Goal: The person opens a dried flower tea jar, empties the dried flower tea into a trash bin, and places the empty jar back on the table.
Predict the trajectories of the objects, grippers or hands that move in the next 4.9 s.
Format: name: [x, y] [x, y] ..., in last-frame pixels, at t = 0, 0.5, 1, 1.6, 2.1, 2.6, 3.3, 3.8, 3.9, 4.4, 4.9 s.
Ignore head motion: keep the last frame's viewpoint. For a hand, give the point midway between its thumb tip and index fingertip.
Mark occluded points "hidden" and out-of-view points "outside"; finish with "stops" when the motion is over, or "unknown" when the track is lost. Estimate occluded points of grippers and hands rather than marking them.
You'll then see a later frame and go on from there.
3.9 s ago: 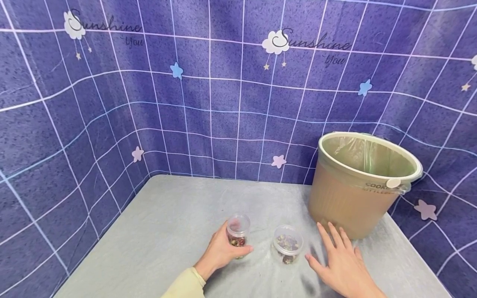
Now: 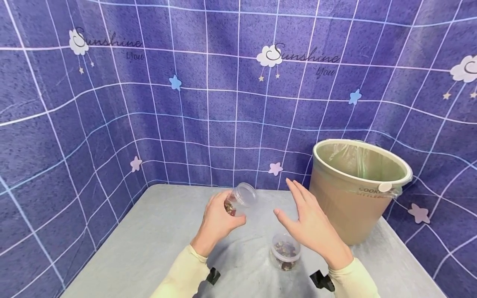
tall clear plastic jar of dried flower tea: [237, 202] [244, 201] [248, 204] [252, 208] [255, 212] stops
clear plastic screw lid: [246, 195] [255, 197] [260, 201] [264, 205] [269, 209] stops
left hand: [237, 208] [240, 206] [241, 208] [244, 213] [247, 216] [248, 218] [246, 218] [245, 219] stops
right hand: [277, 195] [277, 189] [274, 191] [265, 196] [260, 202] [259, 203] [258, 203] [256, 205] stops

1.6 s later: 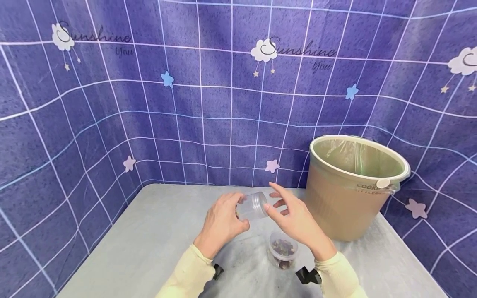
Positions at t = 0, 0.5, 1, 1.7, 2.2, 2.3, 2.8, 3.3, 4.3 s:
right hand: [261, 195] [256, 201] [255, 202] [254, 203] [252, 205] [252, 204] [252, 205] [251, 206] [251, 209]

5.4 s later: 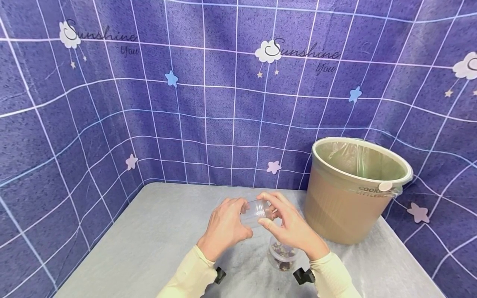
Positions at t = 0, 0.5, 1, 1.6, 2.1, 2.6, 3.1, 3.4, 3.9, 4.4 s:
right hand: [253, 209] [255, 207] [258, 201] [260, 200] [259, 203] [258, 205] stops

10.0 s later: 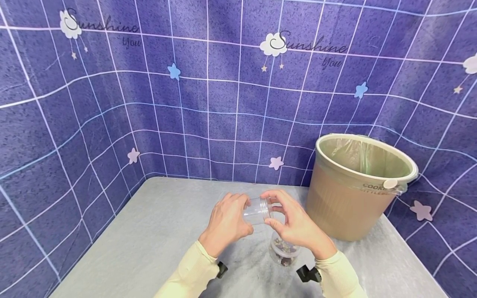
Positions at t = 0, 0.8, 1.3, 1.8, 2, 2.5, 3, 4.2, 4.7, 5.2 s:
right hand: [260, 210] [260, 200] [263, 198] [263, 200] [262, 199] [260, 200] stops

